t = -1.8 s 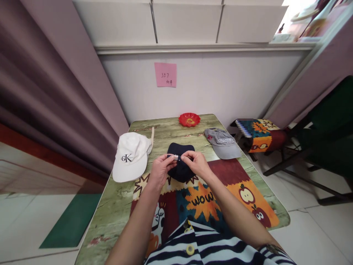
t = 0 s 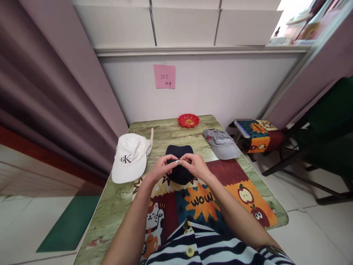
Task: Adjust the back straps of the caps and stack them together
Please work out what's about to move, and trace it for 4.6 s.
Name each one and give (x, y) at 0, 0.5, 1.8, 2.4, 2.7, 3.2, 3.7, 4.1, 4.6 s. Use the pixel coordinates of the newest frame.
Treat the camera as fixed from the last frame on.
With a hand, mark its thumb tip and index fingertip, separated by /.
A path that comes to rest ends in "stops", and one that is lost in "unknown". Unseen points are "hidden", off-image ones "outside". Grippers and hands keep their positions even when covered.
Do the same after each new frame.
navy baseball cap: (180, 165) (179, 165) (180, 165) (179, 165) (179, 165) (178, 166) (173, 170) (174, 173) (179, 172)
left hand: (179, 163)/(179, 162) (171, 161)/(170, 164) (175, 164)/(172, 167) (172, 164)/(170, 168) (167, 173)/(165, 170) (164, 171)/(166, 163) (138, 158)/(163, 151) (154, 154)/(167, 144) (158, 154)/(172, 147)
right hand: (180, 161)/(181, 165) (185, 162)/(183, 163) (183, 163)/(184, 168) (186, 164)/(187, 167) (193, 180)/(192, 172) (194, 169)/(190, 165) (192, 146)/(189, 146) (196, 152)/(187, 152) (199, 151)/(185, 151)

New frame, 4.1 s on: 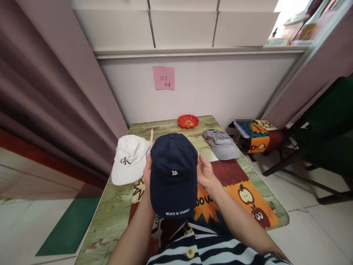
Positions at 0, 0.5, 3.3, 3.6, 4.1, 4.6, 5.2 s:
navy baseball cap: (174, 174) (179, 173) (178, 153) (204, 138) (221, 143) (224, 135) (222, 141)
left hand: (153, 155)/(166, 145) (158, 155)/(171, 149) (174, 161)/(176, 160) (183, 177)/(183, 176) (184, 180)/(185, 179) stops
right hand: (196, 153)/(186, 153) (198, 152)/(184, 152) (196, 166)/(193, 160) (217, 145)/(216, 140) (232, 152)/(233, 149) (234, 146)/(236, 145) (231, 154)/(233, 159)

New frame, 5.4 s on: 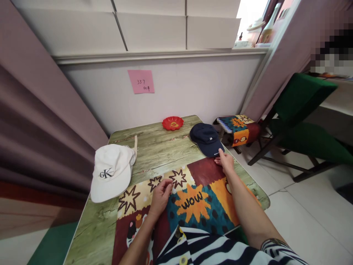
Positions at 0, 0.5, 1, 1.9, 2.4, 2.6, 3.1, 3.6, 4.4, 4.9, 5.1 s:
white CK baseball cap: (112, 172) (112, 172) (112, 172) (112, 172) (114, 171) (113, 171) (116, 170) (158, 163) (172, 178) (175, 183) (175, 181)
left hand: (172, 184)/(173, 183) (172, 186)/(173, 184) (172, 186)/(174, 184) (137, 177)/(125, 172) (118, 181)/(92, 186) (119, 181)/(89, 187) (105, 178)/(103, 174) (146, 179)/(145, 170) (148, 173)/(162, 164) (149, 173)/(165, 164) (146, 171)/(160, 164)
right hand: (218, 150)/(218, 154) (218, 151)/(217, 157) (215, 155)/(215, 163) (212, 158)/(213, 164) (212, 159)/(213, 164) (212, 159)/(214, 165) (213, 159)/(215, 165) (187, 147)/(169, 154) (190, 153)/(177, 154) stops

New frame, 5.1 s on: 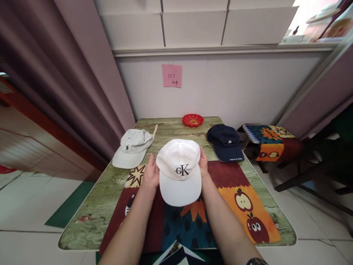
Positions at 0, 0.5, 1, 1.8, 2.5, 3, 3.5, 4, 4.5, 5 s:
white CK baseball cap: (179, 171) (173, 148) (176, 158) stops
left hand: (155, 152)/(169, 151) (161, 130)/(161, 128) (160, 158)/(161, 158) (167, 160)/(164, 153) (167, 153)/(165, 147) (168, 156)/(166, 151) (170, 153)/(169, 150) (168, 150)/(163, 151) (164, 153)/(162, 151) (164, 152)/(162, 151)
right hand: (199, 147)/(188, 145) (193, 149)/(193, 141) (202, 145)/(196, 146) (178, 155)/(176, 154) (186, 143)/(184, 147) (178, 148)/(178, 153) (173, 150)/(174, 153) (174, 146)/(174, 152) (173, 149)/(173, 152) (173, 150)/(172, 153)

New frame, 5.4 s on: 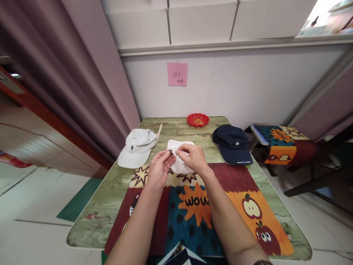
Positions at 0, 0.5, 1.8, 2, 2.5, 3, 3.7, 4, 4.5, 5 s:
left hand: (169, 152)/(167, 152) (171, 152)/(167, 153) (174, 153)/(170, 152) (174, 154)/(171, 153) (173, 153)/(168, 153) (176, 154)/(173, 154) (174, 154)/(170, 154) (176, 155)/(172, 154) (178, 156)/(174, 155) (179, 156)/(175, 155)
right hand: (178, 151)/(177, 154) (178, 153)/(177, 156) (182, 152)/(181, 154) (181, 152)/(180, 154) (185, 152)/(184, 154) (184, 153)/(182, 156) (188, 153)/(186, 153) (186, 155)/(184, 157) (181, 158)/(181, 156) (181, 156)/(179, 156)

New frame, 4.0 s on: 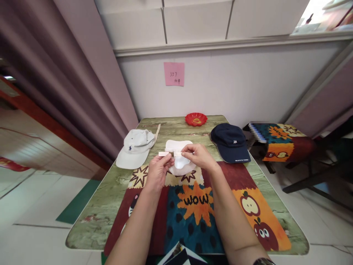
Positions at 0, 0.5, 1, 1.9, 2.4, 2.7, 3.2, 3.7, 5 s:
left hand: (173, 155)/(169, 154) (175, 156)/(172, 155) (176, 156)/(173, 155) (176, 158)/(178, 154) (178, 159)/(177, 158) (177, 159)/(176, 159) (177, 159)/(176, 160) (177, 159)/(175, 160) (172, 160)/(171, 161)
right hand: (183, 154)/(182, 156) (179, 158)/(179, 156) (179, 156)/(177, 156) (180, 156)/(178, 157) (179, 157)/(177, 158) (178, 157)/(176, 158) (179, 157)/(176, 158) (178, 156)/(176, 157) (177, 159)/(180, 161)

